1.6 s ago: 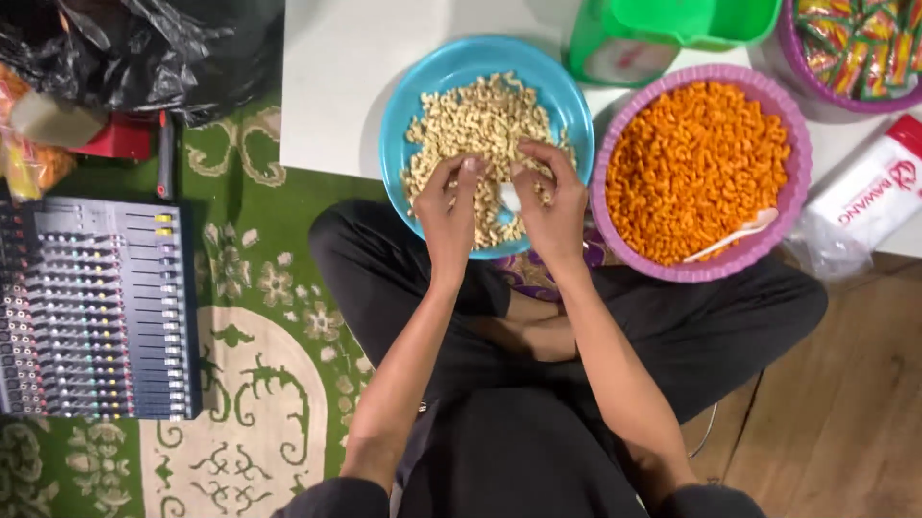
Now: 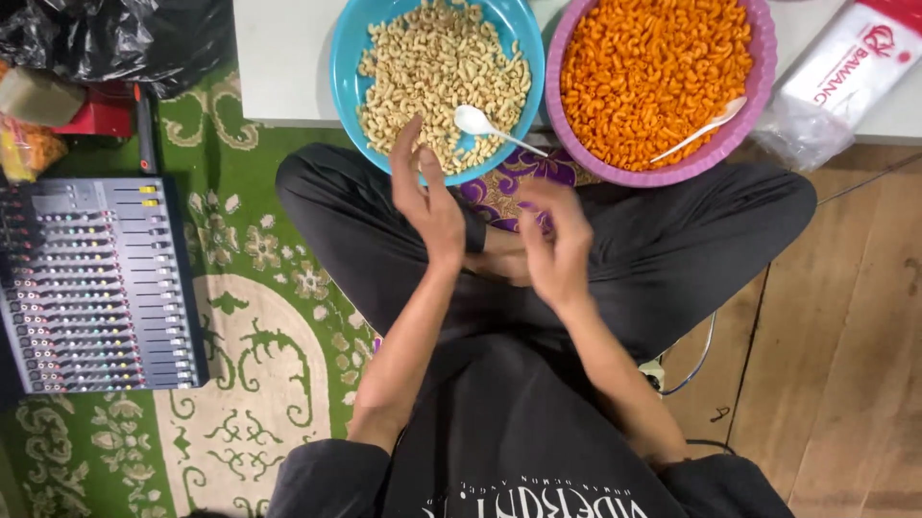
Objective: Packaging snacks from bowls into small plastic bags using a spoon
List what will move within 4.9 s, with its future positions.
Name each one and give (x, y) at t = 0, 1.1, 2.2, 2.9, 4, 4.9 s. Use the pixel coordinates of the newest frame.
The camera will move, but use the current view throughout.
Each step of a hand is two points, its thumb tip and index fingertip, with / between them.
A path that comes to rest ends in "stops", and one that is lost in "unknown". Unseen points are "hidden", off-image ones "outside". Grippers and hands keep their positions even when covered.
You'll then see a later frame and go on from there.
white plastic spoon: (493, 129) (492, 71) (487, 77) (464, 140) (461, 167) (511, 88)
blue bowl of pale macaroni snacks: (438, 78) (458, 78) stops
left hand: (424, 154)/(415, 120) (339, 114)/(324, 86) (342, 119)/(325, 90) stops
right hand: (533, 214)/(512, 190) (466, 52)/(467, 52) (465, 84)/(471, 87) (464, 134)/(471, 139) (480, 167)/(486, 165) (541, 118)/(537, 117)

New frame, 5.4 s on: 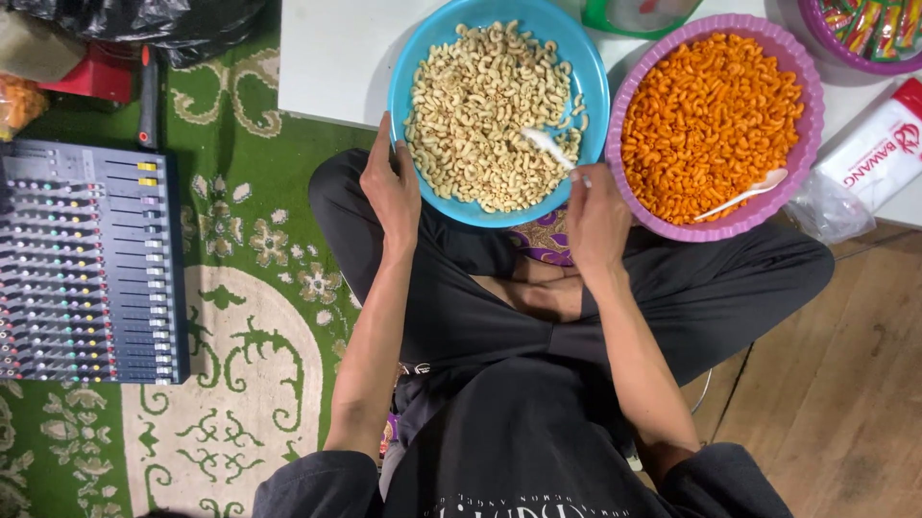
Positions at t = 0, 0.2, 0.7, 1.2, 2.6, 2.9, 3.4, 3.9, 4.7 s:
white plastic spoon: (552, 150) (600, 89) (551, 120) (566, 151) (599, 171) stops
blue bowl of pale macaroni snacks: (498, 109) (499, 110) (499, 110) (501, 113) (469, 106) (478, 108) (516, 119) (538, 117) (538, 117)
green kitchen scale with tray: (641, 14) (641, 14) (641, 14) (641, 14) (641, 14) (641, 14) (641, 14) (641, 14) outside
left hand: (396, 146)/(386, 120) (402, 137)/(385, 113) (399, 127)/(383, 100) (397, 135)/(387, 106) (501, 217)/(484, 219) (515, 221)/(494, 219) (545, 229)/(529, 231) (531, 180)/(550, 184) (643, 36)/outside
right hand: (581, 173)/(579, 174) (626, 122)/(621, 127) (581, 131)/(581, 136) (583, 168)/(580, 168) (662, 222)/(642, 227) (681, 232)/(656, 235) (696, 241)/(674, 243) (695, 213)/(665, 219) (719, 45)/(719, 8)

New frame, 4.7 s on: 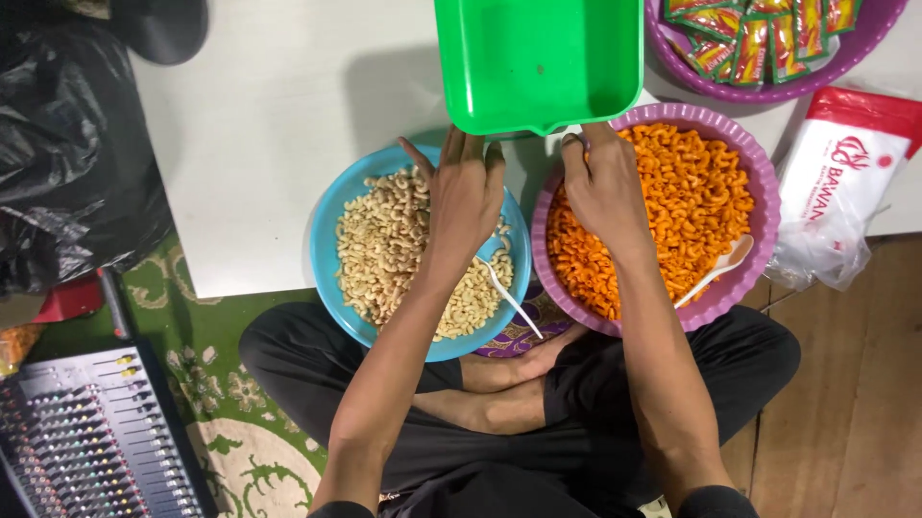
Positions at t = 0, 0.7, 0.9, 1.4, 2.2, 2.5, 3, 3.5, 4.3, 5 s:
red and white pack of plastic bags: (836, 180) (836, 180) (836, 180) (829, 182) (843, 193) (828, 196) (865, 201) (850, 202) (861, 193) (881, 198)
green kitchen scale with tray: (537, 69) (523, 43) stops
left hand: (495, 156)/(490, 112) (537, 213)/(527, 186) (626, 235)/(630, 213) (702, 87)/(698, 26) (846, 169)/(825, 142) (820, 188)/(796, 162) (814, 201)/(854, 147) (776, 251)/(862, 171) (774, 241)/(869, 164) (890, 194)/(920, 124)
right hand: (576, 144)/(563, 107) (687, 195)/(700, 154) (841, 220)/(885, 198) (851, 196)/(877, 194) (886, 220)/(863, 218) (873, 240)/(863, 220) (897, 235)/outside (799, 279)/outside (826, 266)/outside outside

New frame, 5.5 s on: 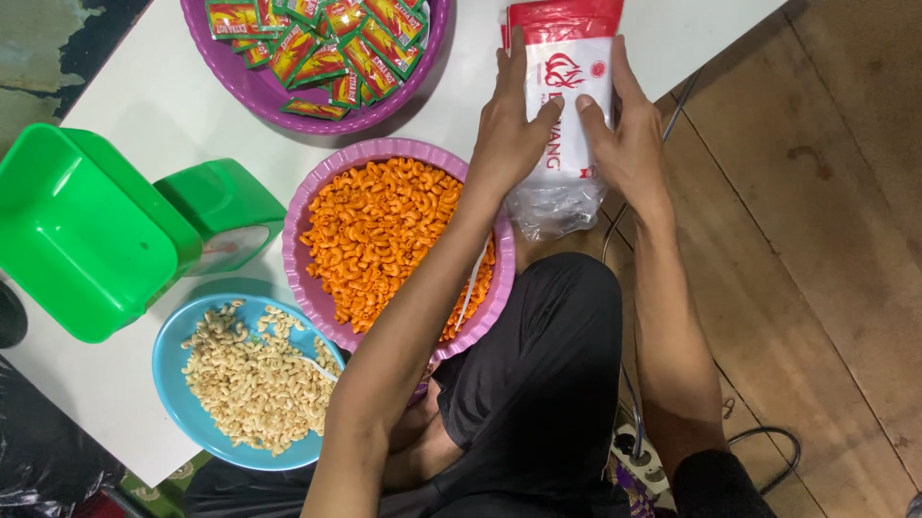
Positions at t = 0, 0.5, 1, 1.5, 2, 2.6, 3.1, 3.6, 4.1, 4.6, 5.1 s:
blue bowl of pale macaroni snacks: (249, 381) (249, 381) (249, 381) (249, 381) (249, 381) (249, 381) (249, 381) (249, 381) (249, 381) (266, 367) (259, 376)
purple bowl of seasoning sachets: (314, 40) (314, 40) (314, 40) (363, 63) (377, 57) (384, 43) stops
green kitchen scale with tray: (112, 230) (112, 230) (112, 230) (112, 230) (112, 230) (112, 230) (203, 208) (181, 257) stops
left hand: (557, 104)/(519, 28) (526, 104)/(471, 37) (267, 123)/(194, 104) (305, 110)/(249, 85) (301, 112)/(257, 81) (183, 325)/(177, 318) (205, 280)/(203, 268) (148, 355)/(120, 337) (242, 491)/(204, 495) (277, 463)/(242, 463) outside
right hand: (585, 98)/(621, 35) (598, 95)/(639, 39) (421, 51)/outside (444, 62)/(440, 35) (457, 64)/(470, 35) (293, 235)/(246, 196) (311, 242)/(270, 216) (250, 302)/(211, 273) (377, 400)/(361, 391) (347, 415)/(356, 397) (352, 420)/(364, 388)

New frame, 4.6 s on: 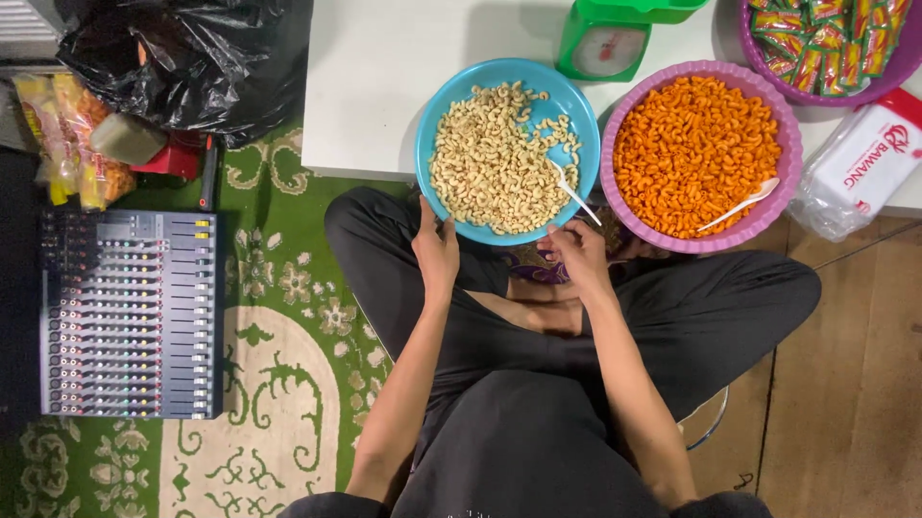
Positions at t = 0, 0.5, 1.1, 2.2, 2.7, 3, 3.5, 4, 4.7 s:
white plastic spoon: (573, 194) (573, 194) (574, 172) (544, 142) (489, 121) (520, 158) (529, 148) (525, 160) (534, 167)
left hand: (447, 222)/(420, 200) (438, 219)/(407, 204) (432, 197)/(406, 172) (438, 195)/(414, 171) (427, 177)/(409, 163) (443, 189)/(416, 164) (432, 177)/(411, 162) (435, 182)/(412, 165) (434, 188)/(412, 172)
right hand: (549, 227)/(552, 226) (580, 223)/(604, 211) (579, 178)/(578, 172) (548, 149)/(540, 136) (500, 125)/(485, 115) (534, 168)/(519, 155) (542, 151)/(532, 143) (540, 172)/(530, 165) (549, 161)/(538, 164)

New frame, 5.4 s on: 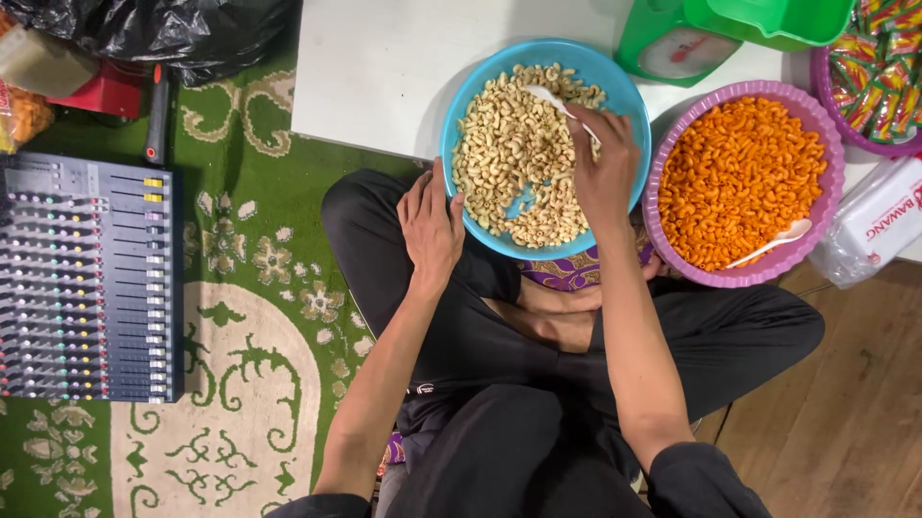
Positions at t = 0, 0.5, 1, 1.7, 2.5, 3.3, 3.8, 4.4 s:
white plastic spoon: (559, 107) (562, 179) (596, 193) (573, 224) (593, 224) (600, 159) (592, 177) (602, 134)
right hand: (575, 122)/(561, 109) (571, 195)/(561, 183) (611, 206)/(604, 199) (588, 239)/(581, 231) (601, 247)/(592, 235) (612, 182)/(601, 169) (604, 201)/(593, 194) (610, 163)/(602, 153)

